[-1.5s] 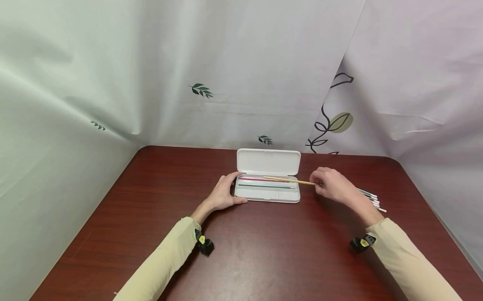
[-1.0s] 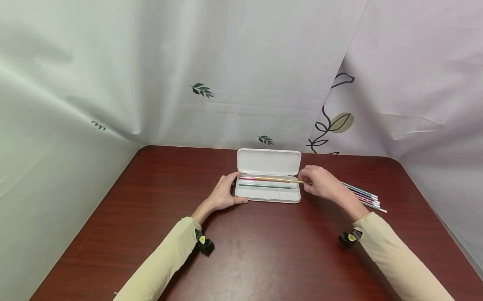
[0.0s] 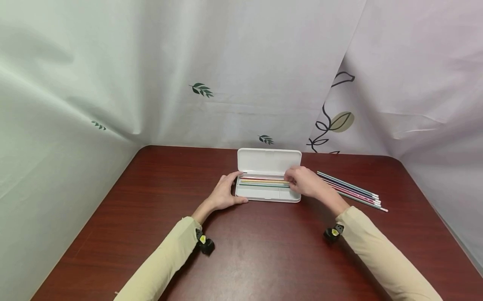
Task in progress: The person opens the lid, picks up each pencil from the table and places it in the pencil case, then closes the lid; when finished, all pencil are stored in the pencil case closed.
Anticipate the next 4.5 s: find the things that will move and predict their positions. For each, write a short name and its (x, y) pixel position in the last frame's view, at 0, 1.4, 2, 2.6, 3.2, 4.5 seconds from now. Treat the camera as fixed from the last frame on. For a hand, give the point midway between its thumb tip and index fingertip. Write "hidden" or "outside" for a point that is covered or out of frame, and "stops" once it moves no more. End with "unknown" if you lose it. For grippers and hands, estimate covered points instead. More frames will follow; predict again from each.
green pencil: (354, 198) (354, 198) (354, 198) (357, 199) (356, 198) (344, 194)
right hand: (288, 184) (362, 202) (381, 210) (381, 211) (380, 212) (371, 206)

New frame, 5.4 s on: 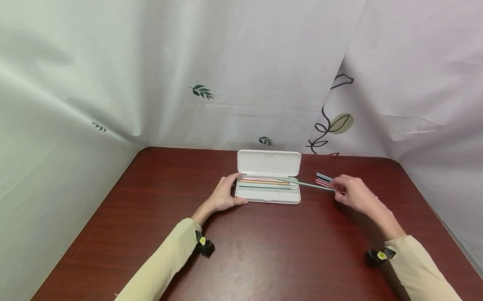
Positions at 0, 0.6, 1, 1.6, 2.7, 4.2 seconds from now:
green pencil: (308, 185) (285, 183) (276, 183) (268, 184) stops
pink pencil: (324, 185) (324, 185) (324, 185) (324, 185) (324, 185) (347, 195)
right hand: (334, 193) (312, 188) (302, 186) (294, 187) (352, 196) (365, 206)

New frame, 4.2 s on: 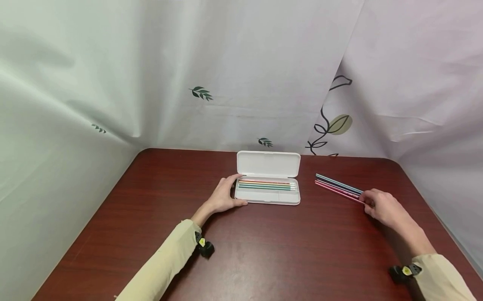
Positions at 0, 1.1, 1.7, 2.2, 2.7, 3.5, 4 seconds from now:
pink pencil: (346, 196) (332, 191) (313, 187) (297, 186) (278, 185) (268, 185) (267, 188)
right hand: (364, 207) (350, 201) (331, 195) (316, 193) (302, 190) (287, 188) (283, 190)

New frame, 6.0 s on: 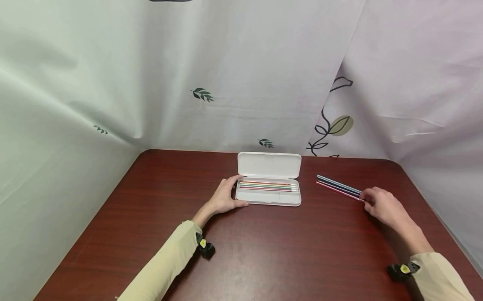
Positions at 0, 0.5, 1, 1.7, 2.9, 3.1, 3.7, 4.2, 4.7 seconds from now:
pink pencil: (347, 195) (348, 196) (344, 194) (329, 190) (290, 184) (285, 183) (271, 183) stops
right hand: (365, 205) (364, 206) (362, 205) (349, 200) (311, 190) (306, 189) (293, 188) (285, 188) (283, 189)

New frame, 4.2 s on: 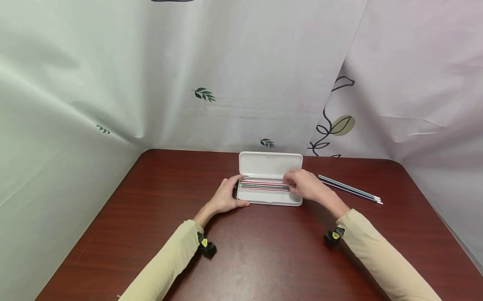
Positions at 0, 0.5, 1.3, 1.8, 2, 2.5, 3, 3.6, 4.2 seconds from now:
dark blue pencil: (349, 191) (349, 191) (349, 191) (349, 191) (349, 191) (351, 192) (350, 192) (348, 191) (336, 189)
right hand: (286, 187) (284, 188) (341, 188) (368, 199) (369, 200) (368, 201) (367, 202) (364, 201) (355, 198)

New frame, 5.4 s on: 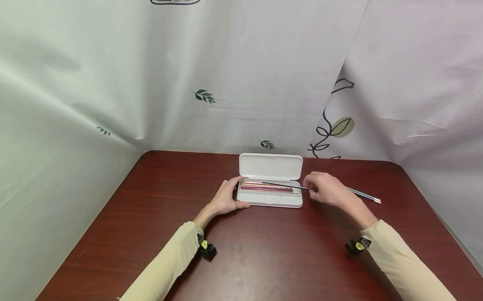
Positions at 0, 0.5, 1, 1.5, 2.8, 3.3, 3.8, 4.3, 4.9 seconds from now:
dark blue pencil: (288, 186) (271, 185) (269, 187) stops
gray-blue pencil: (364, 196) (364, 196) (364, 196) (364, 196) (364, 196) (351, 190) (351, 192) (348, 190) (337, 189)
right hand: (309, 191) (293, 190) (286, 189) (282, 189) (365, 198) (366, 200) (366, 201) (362, 200) (352, 197)

